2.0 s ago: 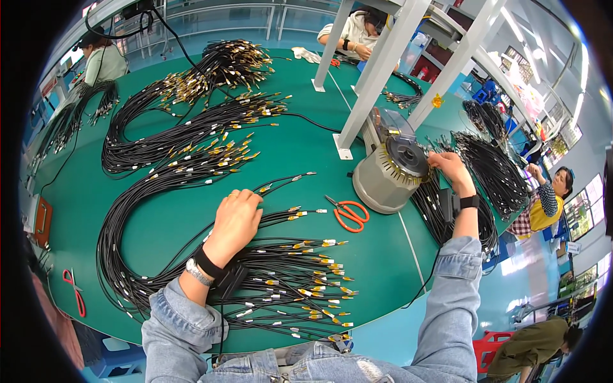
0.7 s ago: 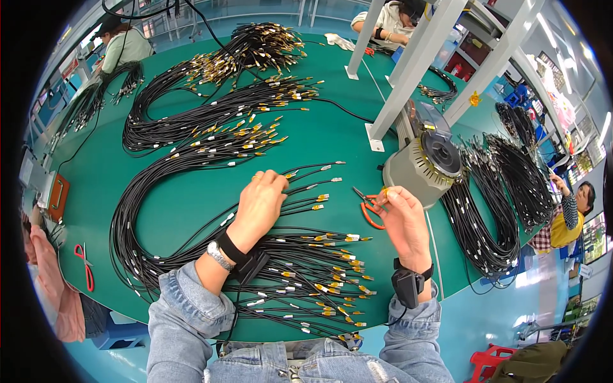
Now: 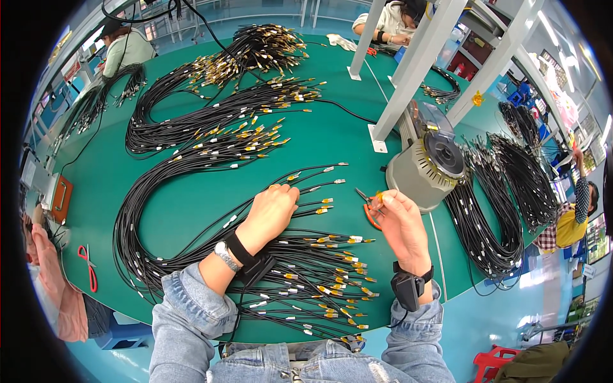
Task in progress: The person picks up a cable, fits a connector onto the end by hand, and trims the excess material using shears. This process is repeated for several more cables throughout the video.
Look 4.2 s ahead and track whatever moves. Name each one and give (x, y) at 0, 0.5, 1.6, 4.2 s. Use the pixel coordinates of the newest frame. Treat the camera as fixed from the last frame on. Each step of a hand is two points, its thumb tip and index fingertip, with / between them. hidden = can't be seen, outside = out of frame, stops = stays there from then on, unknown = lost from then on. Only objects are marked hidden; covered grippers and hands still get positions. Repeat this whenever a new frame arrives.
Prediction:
black cable with metal connector: (307, 191) (310, 189) (318, 214) (322, 217)
piece of yellow tape: (379, 195) (375, 199) (321, 214) (324, 216)
left hand: (295, 206)/(290, 202) (294, 194)/(291, 192) (314, 223)/(313, 216) unknown
right hand: (388, 197)/(385, 204) (383, 199)/(380, 205) (323, 224)/(325, 221) (328, 224)/(327, 222)

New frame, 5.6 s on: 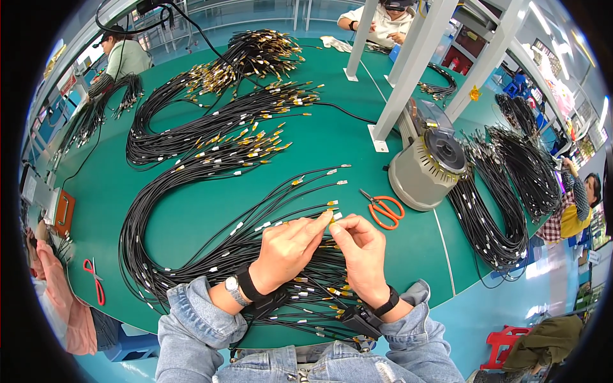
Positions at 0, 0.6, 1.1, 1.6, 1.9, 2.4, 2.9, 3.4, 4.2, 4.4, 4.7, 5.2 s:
black cable with metal connector: (330, 220) (329, 219) (331, 222) (330, 221) (331, 222) (331, 222) (332, 223) (330, 220) (324, 219) (324, 218) (326, 221) (333, 239)
piece of yellow tape: (331, 219) (331, 219) (333, 221) (332, 222) (334, 221) (333, 222) (334, 223) (331, 219) (325, 219) (326, 217) (327, 221) (336, 238)
left hand: (318, 232)/(329, 212) (318, 229)/(327, 210) (321, 229)/(324, 215) (322, 229)/(323, 222) (323, 229)/(323, 223) (323, 230)/(325, 223) (323, 232)/(325, 223) (320, 227)/(324, 220) (316, 222)/(315, 224) (315, 220)/(314, 223) (317, 222)/(315, 227) (328, 237)/(325, 253)

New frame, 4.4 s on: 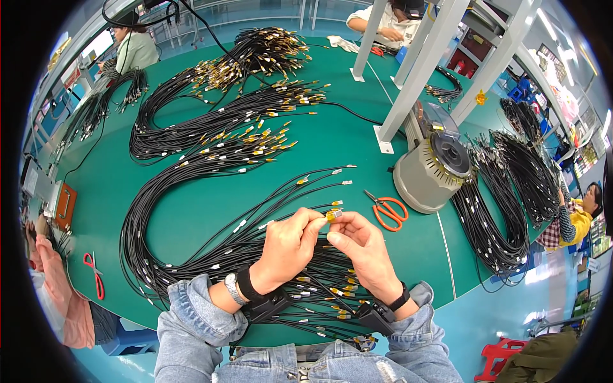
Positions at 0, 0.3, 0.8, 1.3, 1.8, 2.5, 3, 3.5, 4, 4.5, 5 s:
black cable with metal connector: (329, 217) (331, 221) (337, 239) (333, 224) (332, 231) (353, 231) (353, 231) (353, 231) (353, 231) hidden hidden
black cable with metal connector: (340, 184) (340, 184) (340, 184) (340, 184) (340, 184) (340, 184) (340, 184) (340, 184) (343, 186) (361, 209) (363, 216)
piece of yellow tape: (330, 216) (331, 221) (340, 238) (334, 224) (344, 227) (357, 229) (357, 229) (357, 229) (357, 229) hidden hidden
piece of yellow tape: hidden hidden hidden hidden hidden hidden (476, 156) (380, 190) (378, 189) (363, 217) (360, 214)
left hand: (320, 219)/(318, 222) (322, 222)/(319, 227) (332, 237)/(329, 253) (331, 231)/(323, 228) (329, 236)/(324, 234) (311, 218)/(310, 209) (301, 217)/(299, 209) (312, 216)/(310, 207) (336, 186)/(333, 180) (346, 215)/(349, 208) (349, 224)/(347, 219)
right hand: (331, 236)/(330, 223) (335, 231)/(334, 226) (343, 222)/(342, 220) (342, 224)/(335, 226) (339, 230)/(336, 226) (484, 161)/(480, 159) (480, 157)/(477, 161) (392, 190)/(385, 194) (387, 192)/(381, 194) (365, 224)/(365, 216) (361, 225)/(362, 221)

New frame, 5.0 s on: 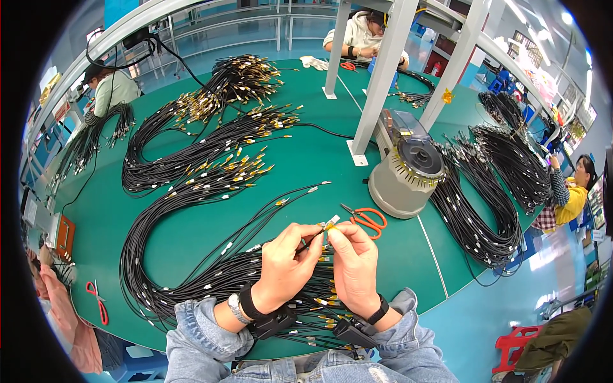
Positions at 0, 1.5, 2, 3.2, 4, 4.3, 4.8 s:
black cable with metal connector: (326, 227) (328, 227) (327, 227) (324, 231) (325, 241) (321, 241) (322, 246)
piece of yellow tape: (329, 226) (328, 226) (327, 228) (326, 230) (329, 238) (325, 239) (326, 245)
left hand: (320, 236)/(318, 232) (321, 240)/(323, 228) (315, 239)/(323, 220) (314, 235)/(312, 236) (316, 246)/(314, 248) (308, 247)/(307, 243) (308, 250)/(308, 244)

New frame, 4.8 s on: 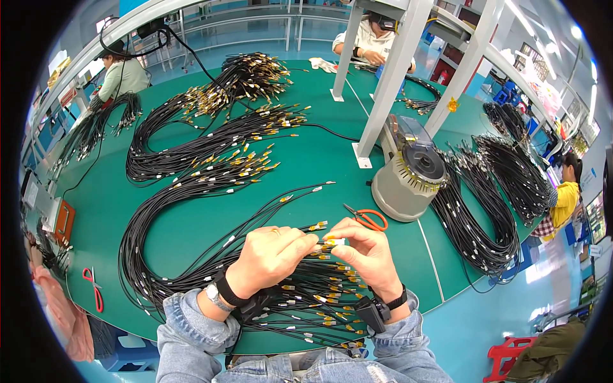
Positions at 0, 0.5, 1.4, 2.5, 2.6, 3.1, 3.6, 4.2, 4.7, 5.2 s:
black cable with metal connector: (311, 191) (311, 191) (311, 191) (311, 194) (314, 195) (343, 194) (315, 221) (322, 236) stops
piece of yellow tape: (329, 243) (330, 247) (342, 241) (338, 239) (338, 239) (338, 239) hidden hidden hidden hidden
piece of yellow tape: hidden hidden hidden (445, 179) (447, 177) (397, 189) (334, 232) (326, 234) stops
left hand: (311, 246)/(312, 239) (315, 250)/(313, 246) (331, 237)/(328, 257) (274, 219)/(272, 210) (274, 218)/(271, 209) (316, 210)/(313, 195) (316, 231)/(319, 226) (318, 248)/(321, 238) stops
right hand: (333, 253)/(327, 238) (332, 253)/(329, 243) (340, 244)/(341, 238) (451, 176)/(448, 177) (452, 174)/(449, 176) (405, 195)/(400, 194) (339, 240)/(338, 239) (330, 242)/(331, 241) stops

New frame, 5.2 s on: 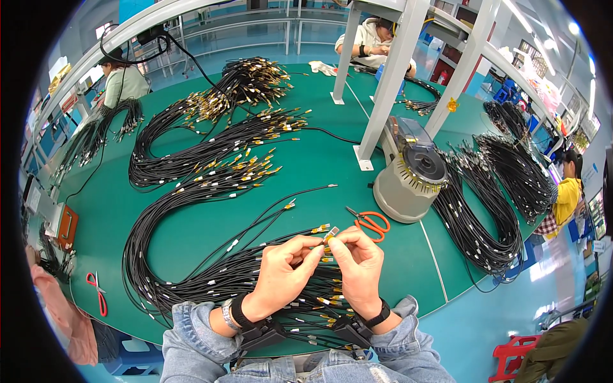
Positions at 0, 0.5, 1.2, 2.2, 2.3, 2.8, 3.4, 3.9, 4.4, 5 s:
orange-handled shears: (369, 223) (369, 223) (369, 223) (367, 225) (363, 246) (338, 308) (338, 308) (340, 303) (366, 226) (385, 232)
black cable with metal connector: (325, 240) (327, 241) (325, 242) (299, 284) (292, 289) (296, 298) (296, 300) (299, 296) (310, 252) (318, 226)
piece of yellow tape: (328, 239) (330, 240) (328, 240) hidden hidden (308, 294) (306, 294) (307, 292) (321, 247) (324, 223)
left hand: (320, 252)/(323, 243) (319, 251)/(323, 233) (312, 250)/(320, 234) (295, 283)/(292, 277) (291, 287)/(288, 281) (296, 295)/(291, 288) (297, 297)/(292, 292) (298, 294)/(293, 289) (302, 254)/(306, 247) (313, 234)/(310, 217)
right hand: (330, 244)/(332, 244) (332, 244)/(333, 245) (332, 247)/(328, 244) (373, 235)/(368, 215) (364, 260)/(360, 225) (338, 316)/(325, 285) (339, 316)/(327, 293) (343, 308)/(329, 285) (372, 226)/(371, 207) (328, 236)/(326, 211)

